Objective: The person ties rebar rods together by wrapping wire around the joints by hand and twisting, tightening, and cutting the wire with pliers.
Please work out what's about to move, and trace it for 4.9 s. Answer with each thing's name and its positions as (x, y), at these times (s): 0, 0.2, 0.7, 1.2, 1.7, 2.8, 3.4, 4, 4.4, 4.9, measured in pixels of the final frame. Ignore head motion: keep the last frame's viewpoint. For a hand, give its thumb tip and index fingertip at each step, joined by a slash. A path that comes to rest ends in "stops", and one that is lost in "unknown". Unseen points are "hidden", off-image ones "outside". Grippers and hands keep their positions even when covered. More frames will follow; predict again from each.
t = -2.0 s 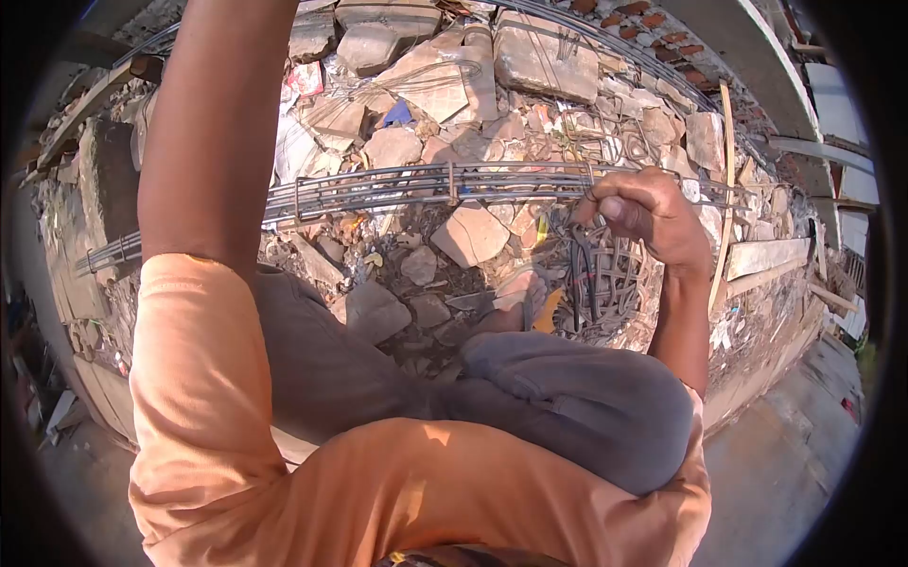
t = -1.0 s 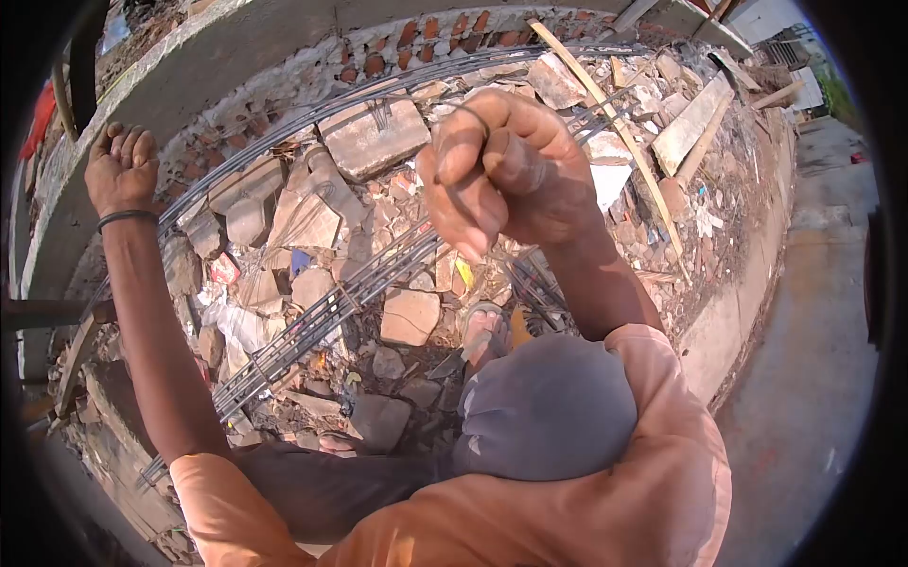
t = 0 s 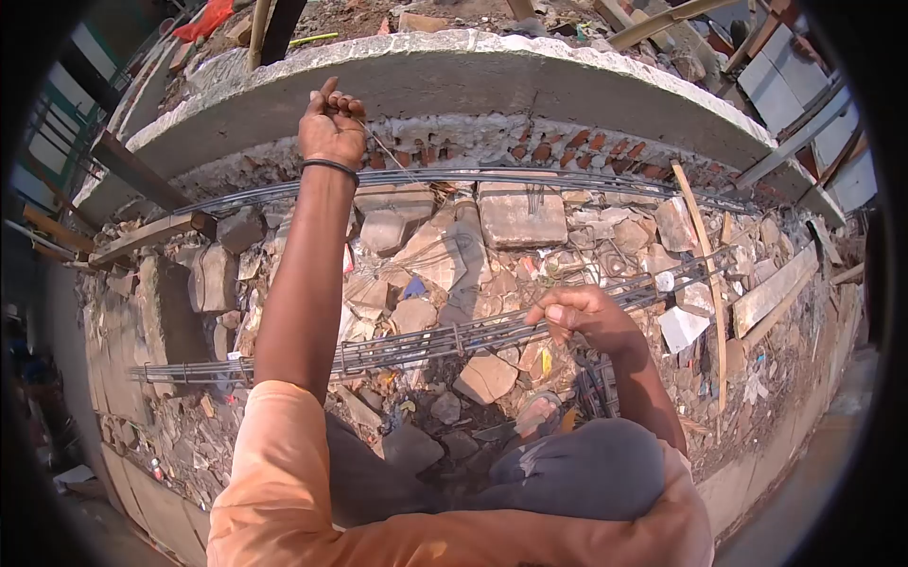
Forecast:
thin tie wire: (418, 184) (476, 182) (482, 177) (455, 199) (488, 209) (462, 275) (453, 243) (490, 261) (489, 251) (486, 240)
left hand: (311, 89)/(335, 78) (326, 86)/(348, 78) (344, 68)/(368, 64) (365, 87)/(383, 85) (392, 141)/(405, 157) (412, 155)/(422, 171) (381, 148)/(398, 144) (448, 169)/(453, 190) (425, 165)/(430, 183) (411, 185)/(438, 184)
right hand: (563, 304)/(538, 314) (614, 241)/(595, 244) (603, 251)/(593, 258) (529, 296)/(517, 305) (573, 252)/(546, 265) (522, 319)/(514, 335) (506, 303)/(501, 314) (520, 260)/(519, 266) (527, 278)/(514, 306) (511, 248)/(500, 254)

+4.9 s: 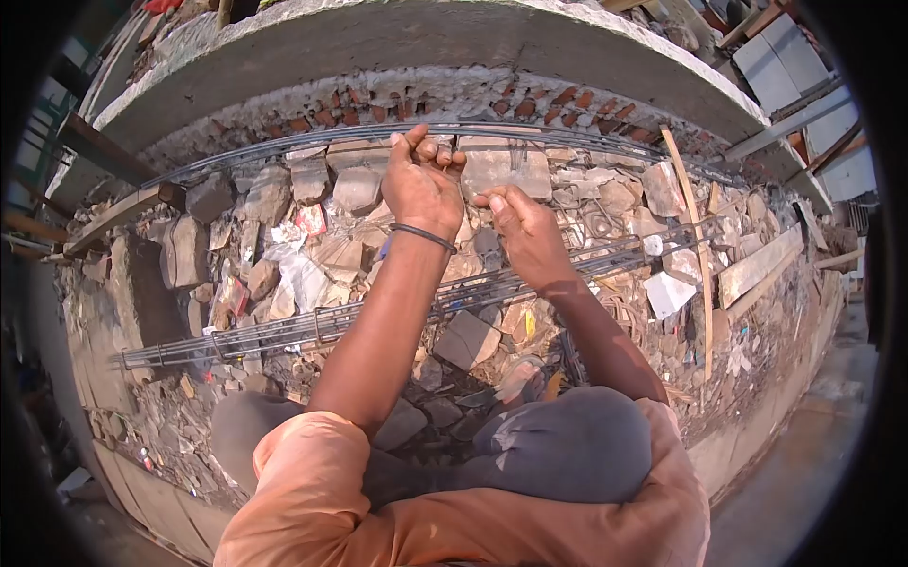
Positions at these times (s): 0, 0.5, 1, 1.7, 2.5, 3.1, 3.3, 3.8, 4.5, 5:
thin tie wire: (468, 191) (502, 176) (485, 209) (522, 212) (492, 221) (492, 213) (495, 199) (477, 219) (461, 238) (455, 253)
left hand: (386, 133)/(415, 132) (405, 124)/(432, 154) (414, 146)/(438, 160) (447, 183)/(473, 192) (420, 168)/(445, 179) (451, 169)/(469, 188) (445, 175)/(466, 190) (443, 229)/(451, 237) (436, 264)/(440, 263) (436, 278)/(447, 274)
right hand: (496, 201)/(484, 207) (541, 171)/(515, 183) (501, 196)/(494, 196) (577, 179)/(560, 179) (500, 203)/(501, 215) (519, 229)/(513, 214) (528, 217)/(514, 202) (515, 219)/(504, 208) (491, 227)/(481, 230) (470, 249)/(457, 251)

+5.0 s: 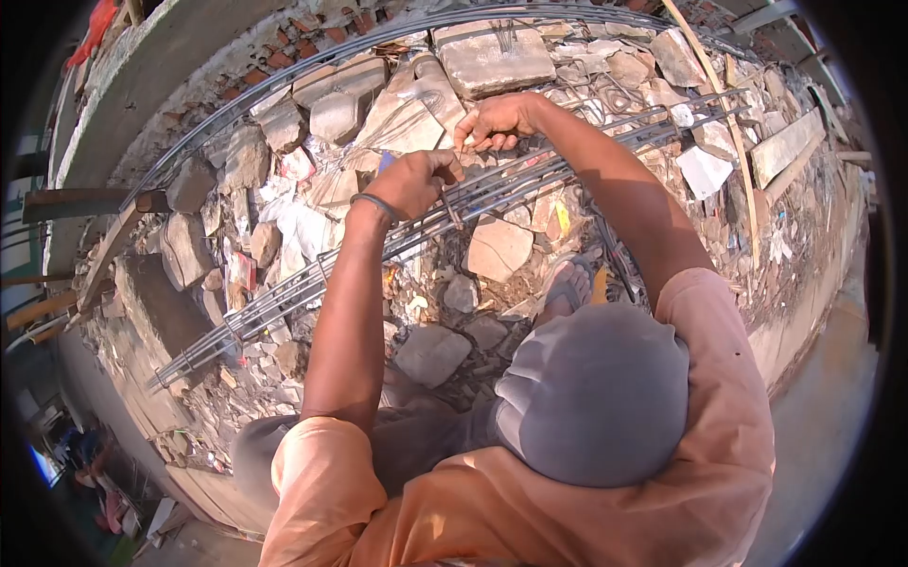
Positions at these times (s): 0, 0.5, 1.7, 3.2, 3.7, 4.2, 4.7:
thin tie wire: (458, 153) (458, 157) (448, 179) (431, 177) (434, 183) (439, 189) (447, 192)
left hand: (442, 186)/(454, 179) (450, 180)/(454, 165) (456, 208)/(449, 201) (430, 206)/(422, 179) (431, 213)/(433, 192) (434, 204)/(429, 200) (438, 202)/(436, 198)
right hand: (475, 146)/(461, 151) (475, 149)/(461, 152) (455, 170)/(445, 175) (449, 173)/(441, 178) (450, 173)/(440, 181) (444, 168)/(441, 175) (465, 190)/(465, 188)

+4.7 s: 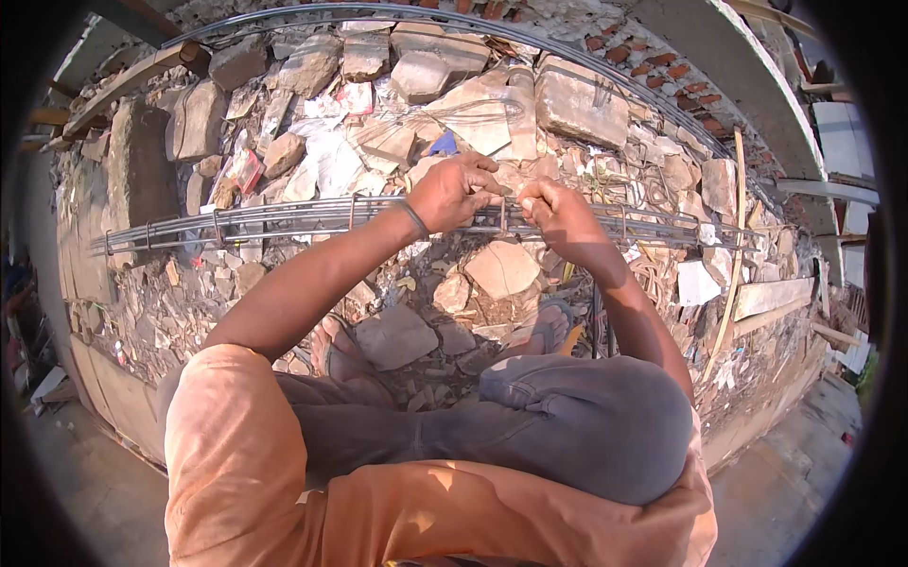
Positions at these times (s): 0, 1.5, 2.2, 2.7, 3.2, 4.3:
thin tie wire: (509, 197) (500, 197) (499, 196) (489, 177) (488, 170) (518, 184)
right hand: (528, 204)/(526, 202) (520, 212)/(517, 201) (521, 216)/(511, 200) (498, 185)/(492, 179) (506, 186)/(491, 177) (558, 167)/(562, 177)

